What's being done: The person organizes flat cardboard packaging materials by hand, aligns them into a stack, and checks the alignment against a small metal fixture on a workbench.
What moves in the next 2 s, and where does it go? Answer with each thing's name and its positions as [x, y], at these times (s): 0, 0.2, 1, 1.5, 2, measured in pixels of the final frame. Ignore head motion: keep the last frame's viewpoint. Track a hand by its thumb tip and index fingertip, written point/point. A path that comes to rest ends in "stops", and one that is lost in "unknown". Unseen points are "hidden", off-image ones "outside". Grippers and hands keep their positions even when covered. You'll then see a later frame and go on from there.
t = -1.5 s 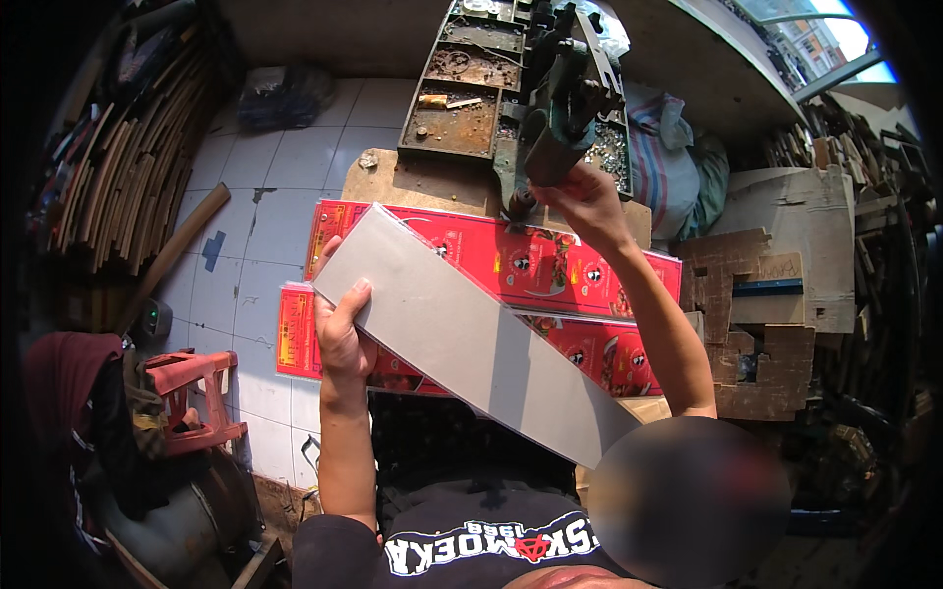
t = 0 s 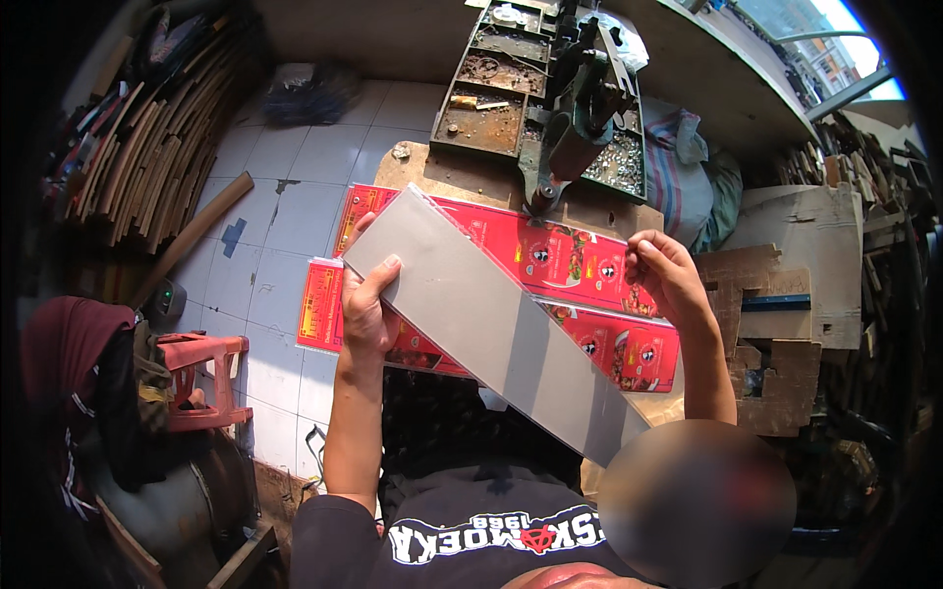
gray-backed cardboard sheet bundle: [494, 327] [491, 332] [569, 352] [583, 323] [585, 319]
left hand: [396, 261]/[377, 214] [418, 273]/[398, 215] [529, 260]/[528, 234] [511, 234]/[514, 222] [513, 232]/[518, 220]
right hand: [648, 239]/[634, 240] [658, 310]/[640, 306] [629, 406]/[622, 405] [646, 369]/[643, 368] [648, 366]/[646, 366]

